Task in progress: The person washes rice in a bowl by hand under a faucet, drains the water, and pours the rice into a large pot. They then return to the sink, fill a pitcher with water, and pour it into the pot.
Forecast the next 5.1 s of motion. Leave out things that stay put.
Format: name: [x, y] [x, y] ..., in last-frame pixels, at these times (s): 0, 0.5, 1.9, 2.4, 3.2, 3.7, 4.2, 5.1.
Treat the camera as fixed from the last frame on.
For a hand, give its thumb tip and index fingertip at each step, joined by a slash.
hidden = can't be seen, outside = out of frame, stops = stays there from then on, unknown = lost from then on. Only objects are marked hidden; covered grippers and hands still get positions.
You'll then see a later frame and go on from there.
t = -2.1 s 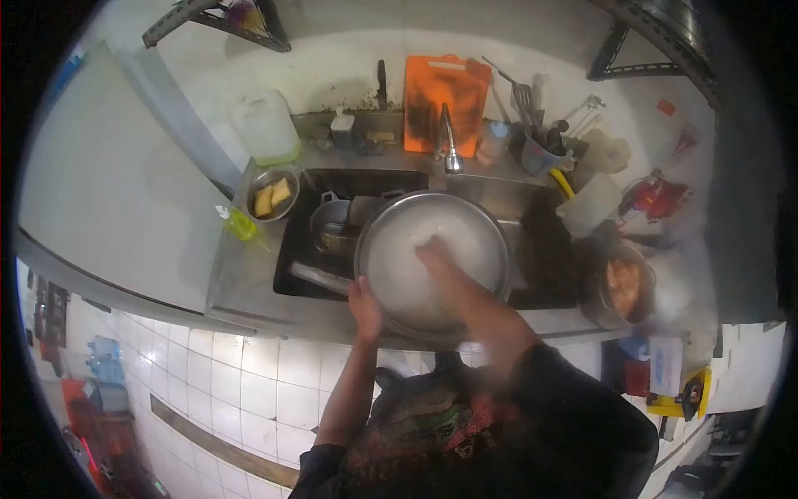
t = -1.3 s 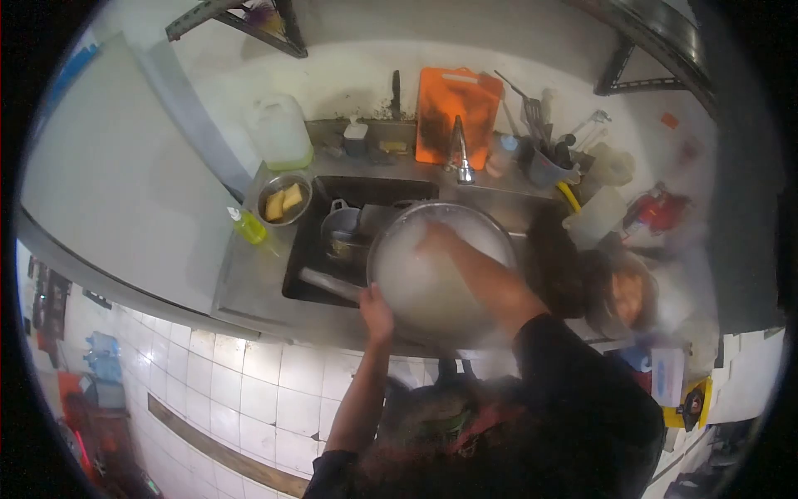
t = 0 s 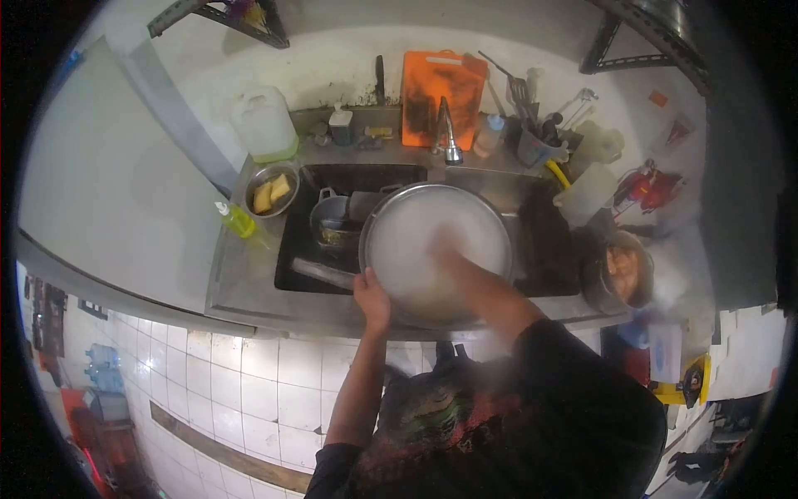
right hand: [429, 255]/[430, 242] [458, 244]/[464, 236] [470, 261]/[466, 260] [417, 281]/[423, 257] [435, 267]/[436, 255] [462, 249]/[464, 250] [413, 240]/[412, 242] [448, 251]/[448, 238]

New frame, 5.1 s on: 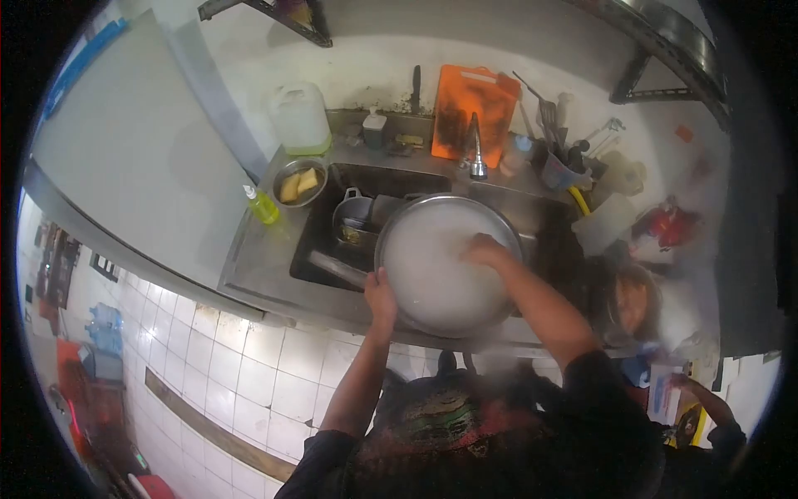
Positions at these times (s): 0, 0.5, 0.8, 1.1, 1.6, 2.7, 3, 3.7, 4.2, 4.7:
left hand: [381, 269]/[383, 276] [382, 268]/[385, 277] [383, 277]/[386, 278] [383, 273]/[386, 276] [385, 270]/[386, 273] [382, 272]/[387, 278] [382, 269]/[387, 278] [388, 280]/[388, 283] [389, 287]/[387, 282] [394, 293]/[389, 283]
right hand: [461, 262]/[463, 250] [468, 270]/[464, 272] [451, 286]/[453, 275] [429, 281]/[428, 268] [428, 275]/[424, 265] [438, 256]/[446, 247] [451, 268]/[453, 261] [517, 290]/[520, 285] [512, 278]/[516, 271] [511, 271]/[512, 264]

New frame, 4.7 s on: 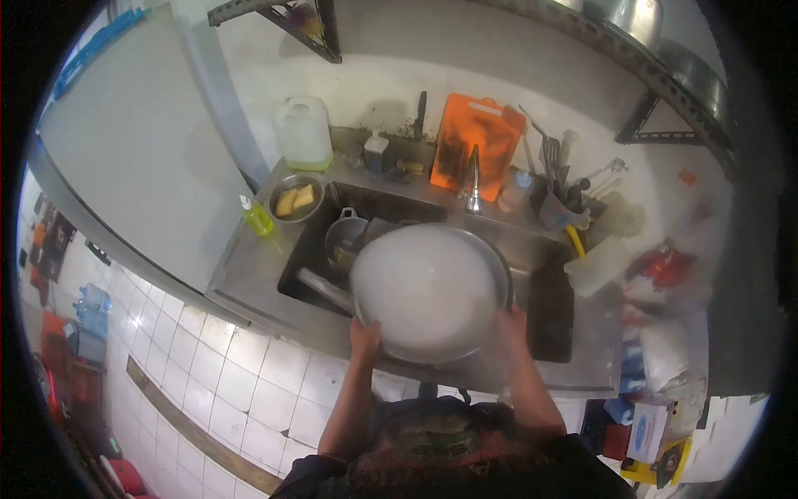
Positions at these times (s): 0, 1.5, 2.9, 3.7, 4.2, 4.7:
right hand: [496, 311]/[498, 304] [490, 296]/[491, 288] [488, 288]/[489, 281] [485, 289]/[485, 282] [489, 299]/[490, 291] [500, 330]/[504, 327]

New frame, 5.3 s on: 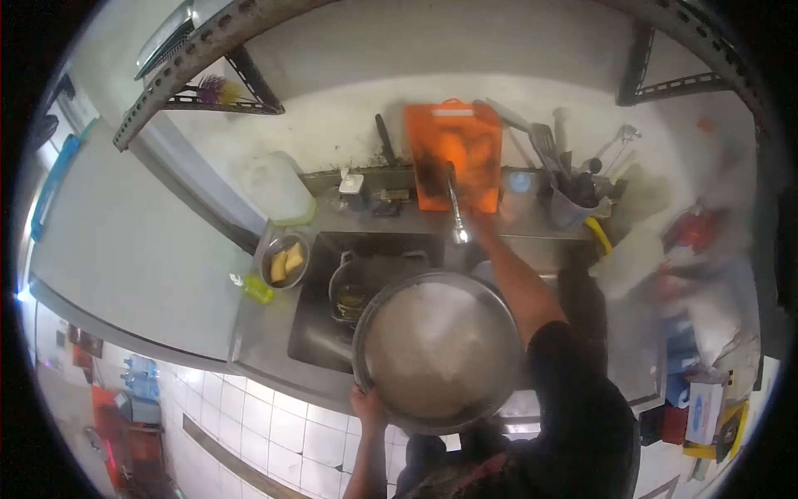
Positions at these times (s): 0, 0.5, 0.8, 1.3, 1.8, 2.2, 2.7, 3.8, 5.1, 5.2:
large steel bowl of rice: [438, 349] [437, 351] [438, 334] stops
chrome swivel faucet: [455, 206] [446, 204] [429, 203] [434, 210] [439, 205] stops
left hand: [379, 386]/[374, 378] [377, 388]/[373, 379] [384, 373]/[381, 367] stops
right hand: [464, 212]/[468, 204] [455, 219]/[449, 220] [424, 230]/[421, 224] [421, 246]/[430, 224] [430, 262]/[436, 254] [415, 320]/[418, 316] [423, 302]/[423, 303] [463, 299]/[472, 294] [413, 294]/[422, 288] [409, 299]/[417, 291]

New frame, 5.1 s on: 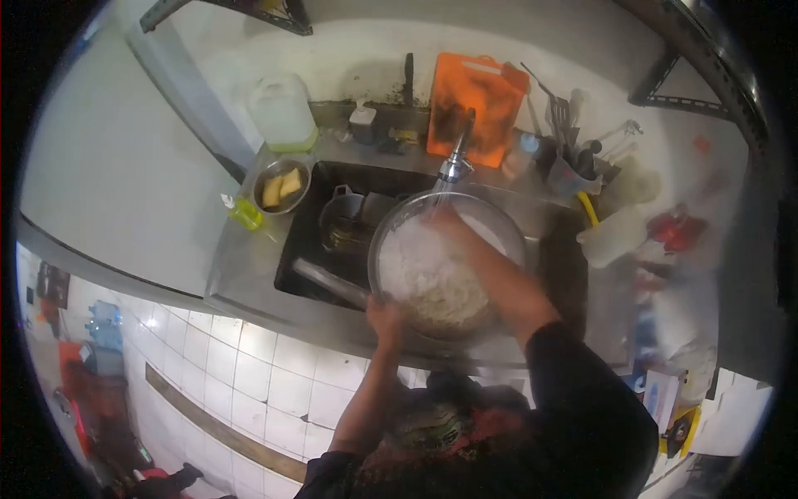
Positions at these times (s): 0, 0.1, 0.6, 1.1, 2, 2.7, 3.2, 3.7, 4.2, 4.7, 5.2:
right hand: [420, 228]/[427, 224] [409, 235]/[416, 229] [411, 212]/[416, 213] [437, 259]/[439, 238] [413, 264]/[414, 258] [441, 260]/[441, 245] [461, 252]/[480, 246] [432, 291]/[438, 263] [447, 279]/[443, 268] [469, 255]/[469, 263] [441, 263]/[449, 232]

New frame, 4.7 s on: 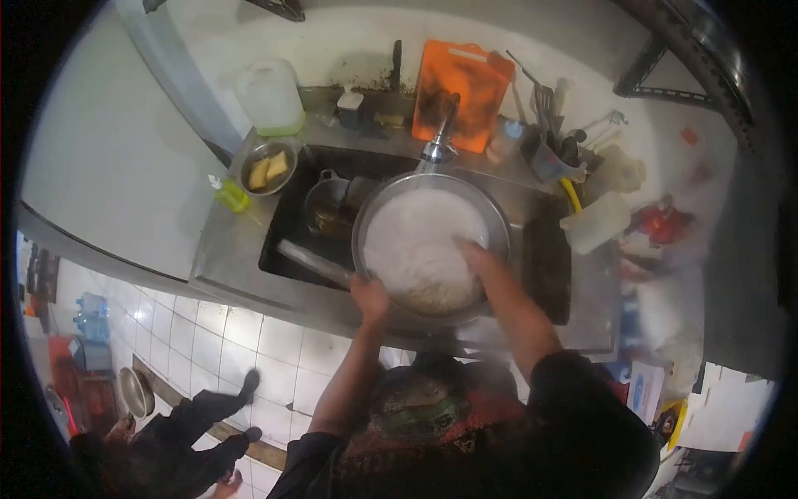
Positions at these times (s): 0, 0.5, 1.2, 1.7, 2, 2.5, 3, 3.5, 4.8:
large steel bowl of rice: [431, 247] [434, 245] [437, 255] [436, 260] [435, 265] stops
chrome swivel faucet: [444, 130] [444, 130] [444, 130] [444, 130] [444, 130] [434, 123] [435, 105] stops
left hand: [371, 272]/[370, 270] [375, 287]/[372, 281] [373, 279]/[367, 272] [375, 295]/[369, 289] [380, 297]/[373, 291] [373, 306]/[368, 301] [381, 305]/[358, 294] [373, 301]/[354, 294] [374, 301]/[367, 293]
right hand: [451, 235]/[452, 244] [424, 243]/[432, 212] [439, 221]/[451, 217] [439, 236]/[444, 231] [443, 242]/[452, 237] [436, 139]/[439, 146] [444, 208]/[444, 203] [418, 248]/[409, 244] [462, 266]/[455, 274]

